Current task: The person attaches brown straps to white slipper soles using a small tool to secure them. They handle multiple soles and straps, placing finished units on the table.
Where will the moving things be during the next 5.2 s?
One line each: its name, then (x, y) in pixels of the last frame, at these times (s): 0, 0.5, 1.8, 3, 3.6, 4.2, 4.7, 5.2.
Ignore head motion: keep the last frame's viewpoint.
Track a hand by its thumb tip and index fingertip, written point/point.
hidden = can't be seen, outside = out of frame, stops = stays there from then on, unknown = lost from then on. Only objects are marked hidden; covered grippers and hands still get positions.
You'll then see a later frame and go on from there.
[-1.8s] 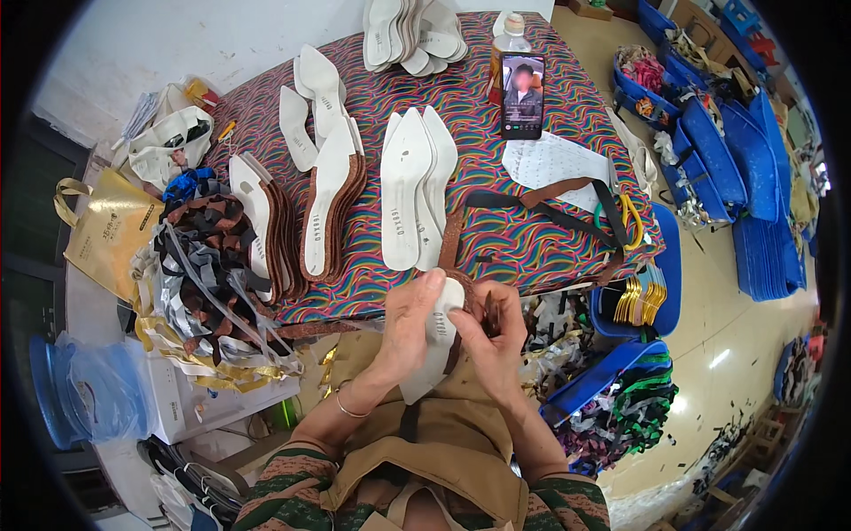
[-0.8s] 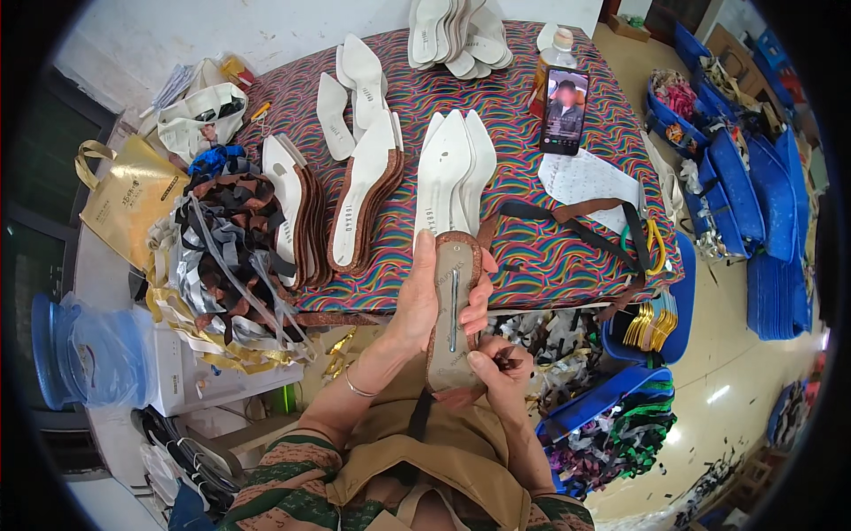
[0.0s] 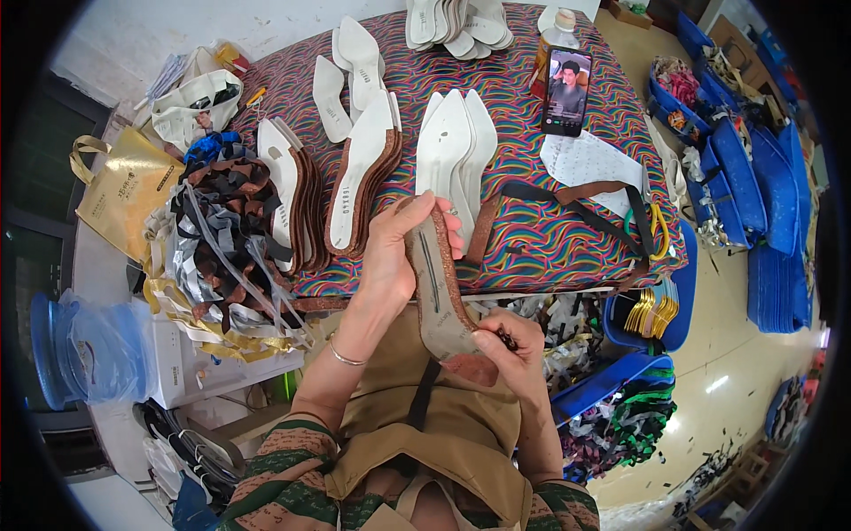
white insole with brown trim: (441, 292) (490, 268) (370, 153) (364, 148) (371, 146) (369, 162) stops
white insole with grey spot: (439, 159) (439, 159) (439, 159) (439, 159) (439, 159) (439, 159) (436, 165) (455, 170)
white insole with black heel dot: (460, 199) (460, 199) (460, 199) (460, 199) (460, 199) (460, 199) (493, 175) (522, 185)
white pointed insole: (475, 157) (475, 157) (475, 157) (475, 157) (475, 157) (475, 157) (471, 165) (501, 167)
small thread snips: (505, 339) (558, 292) (539, 239) (534, 244) (536, 244) (510, 240) (542, 221) (536, 216)
left hand: (425, 194)/(445, 204) (456, 308)/(472, 310) (355, 199)/(340, 181) (358, 202)/(340, 179) (361, 208)/(343, 177) (445, 210)/(417, 175) (442, 205)/(428, 174) (458, 224)/(445, 175)
right hand: (478, 334)/(482, 336) (529, 291)/(525, 299) (534, 241)/(540, 230) (529, 242)/(538, 230) (530, 243)/(538, 230) (502, 245)/(513, 221) (541, 224)/(550, 207) (489, 231)/(479, 219)

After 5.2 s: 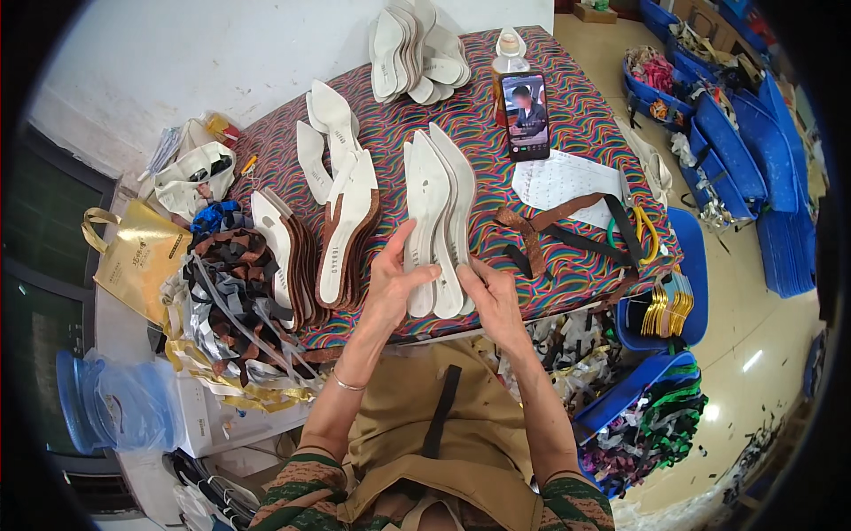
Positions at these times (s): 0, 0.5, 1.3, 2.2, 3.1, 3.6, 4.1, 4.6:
white insole with grey spot: (424, 219) (369, 218) (391, 226) (347, 235) (380, 236) (355, 239) (374, 259) (379, 238)
white insole with black heel dot: (443, 239) (380, 228) (427, 247) (380, 279) (409, 268) (390, 267) (433, 250) (429, 254)
white pointed insole: (457, 212) (442, 207) (432, 205) (400, 229) (423, 214) (423, 257) stops
white pointed insole: (464, 210) (473, 199) (463, 194) (503, 183) (443, 151) stops
small thread snips: (513, 246) (506, 243) hidden hidden (461, 228) hidden hidden hidden
left hand: (435, 269)/(420, 224) (372, 273)/(368, 210) (428, 275)/(416, 230) (375, 318)/(379, 255) (406, 298)/(400, 248) (396, 292)/(372, 248) (357, 337)/(384, 293) (390, 310)/(372, 248)
right hand: (464, 271)/(456, 260) (487, 245)/(477, 237) (464, 268)/(471, 248) (502, 251)/(510, 231) (441, 232)/(442, 228) (429, 300)/(432, 282) (488, 315)/(485, 295) (468, 293)/(465, 283)

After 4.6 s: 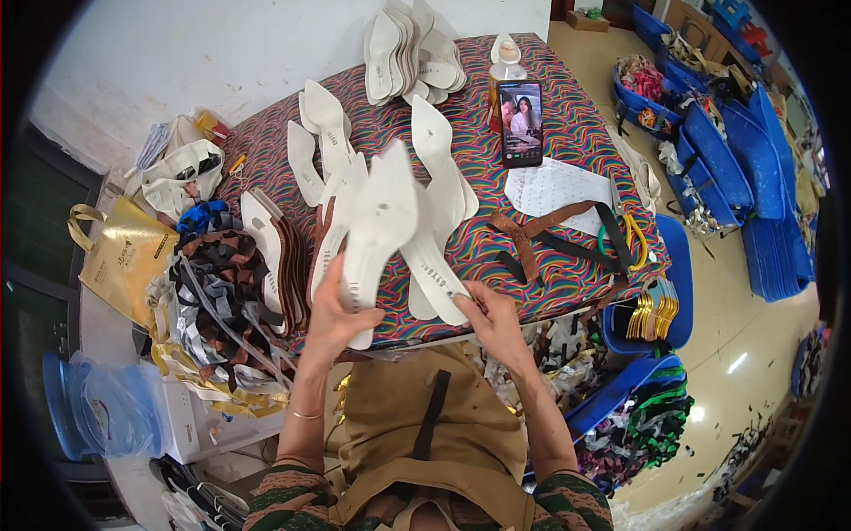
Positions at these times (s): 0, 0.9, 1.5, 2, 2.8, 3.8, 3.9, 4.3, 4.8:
white insole with grey spot: (374, 243) (403, 239) (396, 254) (396, 254) (409, 241) (412, 349) stops
white insole with black heel dot: (423, 259) (441, 252) stops
brown strap with black backing: (537, 227) (539, 224) (535, 249) (523, 274) (524, 271) (514, 279) stops
small thread snips: hidden (522, 246) (551, 270) (515, 325) (527, 303) (503, 324) (500, 330) (500, 331) (510, 312)
left hand: (385, 315)/(366, 252) (392, 298)/(375, 249) (475, 306)/(490, 274) (457, 311)/(463, 310) (406, 260)/(386, 230) (428, 339)/(433, 327) stops
right hand: (461, 298)/(457, 288) (521, 252)/(528, 244) (515, 276)/(516, 275) (490, 322)/(483, 313) (508, 306)/(498, 301) (462, 317)/(462, 314) (458, 319)/(459, 312) (476, 336)/(462, 304) (465, 322)/(457, 316)

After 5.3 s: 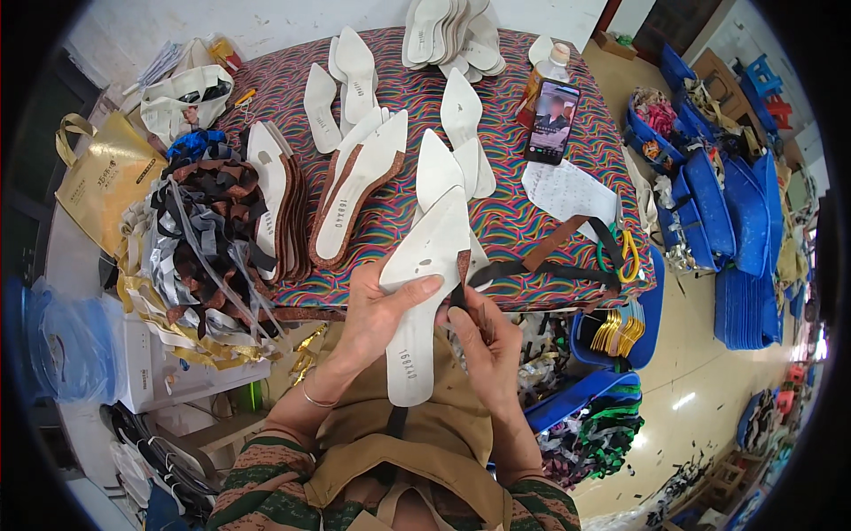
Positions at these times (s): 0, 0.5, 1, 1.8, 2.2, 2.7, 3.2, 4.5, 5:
white insole with grey spot: (419, 295) (439, 295) (454, 266) (471, 287) (462, 293) (388, 240) (380, 257) (398, 280) (399, 314)
brown strap with black backing: (525, 264) (525, 278) (530, 275) (539, 295) (536, 299) (463, 346) (488, 324) (425, 264) (454, 317)
small thread snips: (481, 323) hidden hidden (523, 303) (503, 307) (467, 389) (499, 355) (676, 228) (522, 293)
left hand: (436, 281)/(441, 268) (458, 284)/(465, 265) (451, 280)/(463, 268) (477, 317)/(485, 303) (470, 323)/(478, 315) (401, 228)/(420, 232) (457, 298)/(469, 290) (412, 305)/(392, 310) (417, 329)/(409, 310)
right hand: (458, 309)/(453, 292) (458, 326)/(447, 329) (470, 288)/(471, 302) (483, 298)/(488, 305) (467, 305)/(472, 286) (463, 370)/(465, 346) (474, 337)/(476, 329) (670, 231)/(673, 224) (494, 322)/(492, 315)

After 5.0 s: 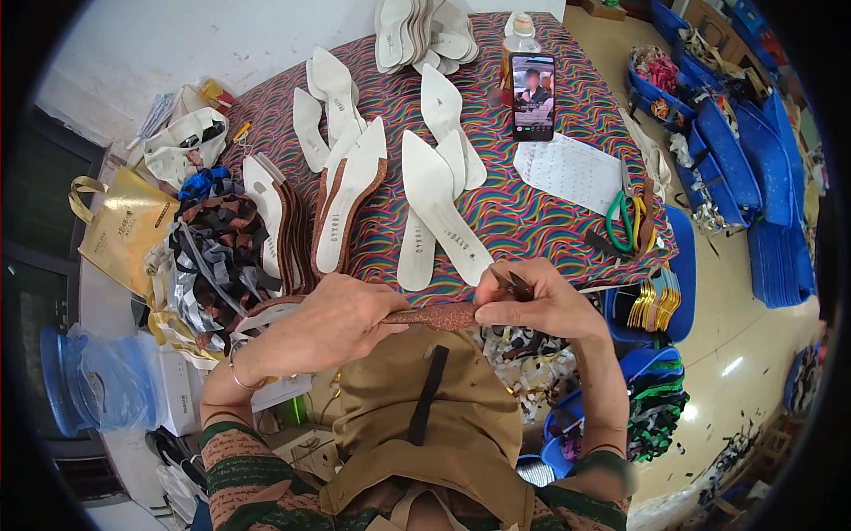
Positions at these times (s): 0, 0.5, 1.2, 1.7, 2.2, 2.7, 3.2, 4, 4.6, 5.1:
white insole with grey spot: (386, 319) (417, 347) (416, 342) (420, 328) (402, 287) (399, 280) (422, 257) (412, 252) (414, 264) (423, 273)
brown strap with black backing: (441, 316) (484, 334) (438, 307) (433, 278) (413, 257) (425, 274) (469, 243) (446, 228) (447, 244) (441, 252)
small thread snips: (511, 283) (582, 302) (495, 352) (483, 343) (508, 335) (519, 361) (655, 223) (459, 268) (464, 275) (471, 266)
left hand: (406, 332)/(400, 313) (436, 369)/(445, 348) (425, 297)/(451, 288) (425, 278)/(448, 260) (428, 268)/(449, 260) (420, 250)/(434, 255) (408, 208)/(421, 219) (402, 212)/(414, 218) (389, 219)/(405, 224) (399, 227)/(417, 234)
right hand: (482, 317)/(482, 310) (535, 325)/(542, 312) (455, 354)/(452, 345) (451, 334)/(458, 329) (468, 324)/(462, 299) (479, 356)/(476, 344) (641, 206)/(647, 198) (470, 273)/(458, 264) (475, 286)/(460, 280) (476, 283)/(467, 280)

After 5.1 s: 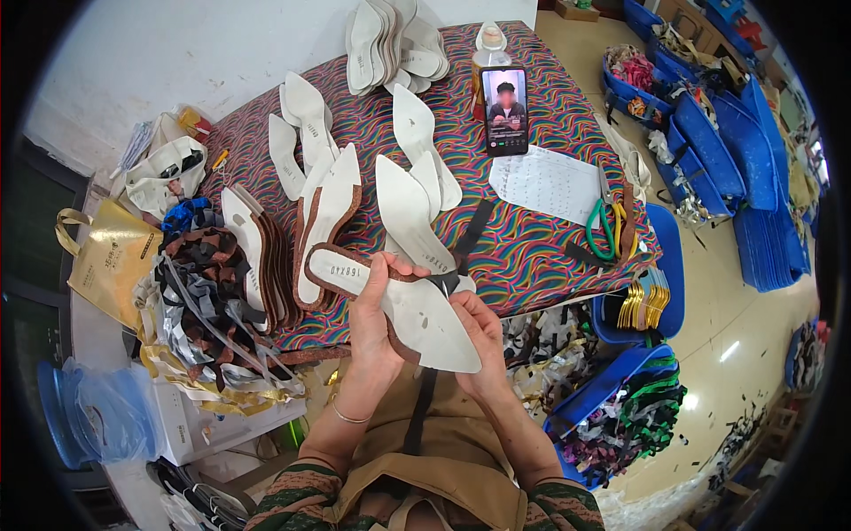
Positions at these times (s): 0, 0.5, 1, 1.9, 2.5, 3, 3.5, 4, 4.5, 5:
white insole with grey spot: (402, 301) (403, 303) (394, 313) (412, 321) (441, 364) (451, 364) (435, 355) (413, 319) (415, 328) (414, 362)
brown strap with black backing: (419, 279) (414, 283) (426, 304) (417, 291) (456, 284) (459, 305) (458, 274) (411, 286) (400, 241) (422, 346)
small thread snips: (449, 291) (474, 297) (480, 318) (489, 349) (516, 306) (509, 311) (503, 315) (485, 351) (481, 374) (501, 396)
left hand: (375, 257)/(394, 262) (392, 263)/(404, 264) (416, 290)/(429, 282) (456, 333)/(469, 310) (466, 384)/(478, 374) (467, 381)/(477, 372) (428, 295)/(446, 321) (413, 260)/(435, 288) (362, 256)/(443, 254) (375, 301)/(407, 313)
right hand: (456, 307)/(447, 305) (467, 292)/(463, 293) (468, 328)/(472, 331) (452, 347)/(472, 350) (475, 290)/(492, 306) (467, 307)/(478, 318) (455, 314)/(474, 317) (456, 357)/(460, 350) (442, 374)/(460, 379) (464, 411)/(486, 398)

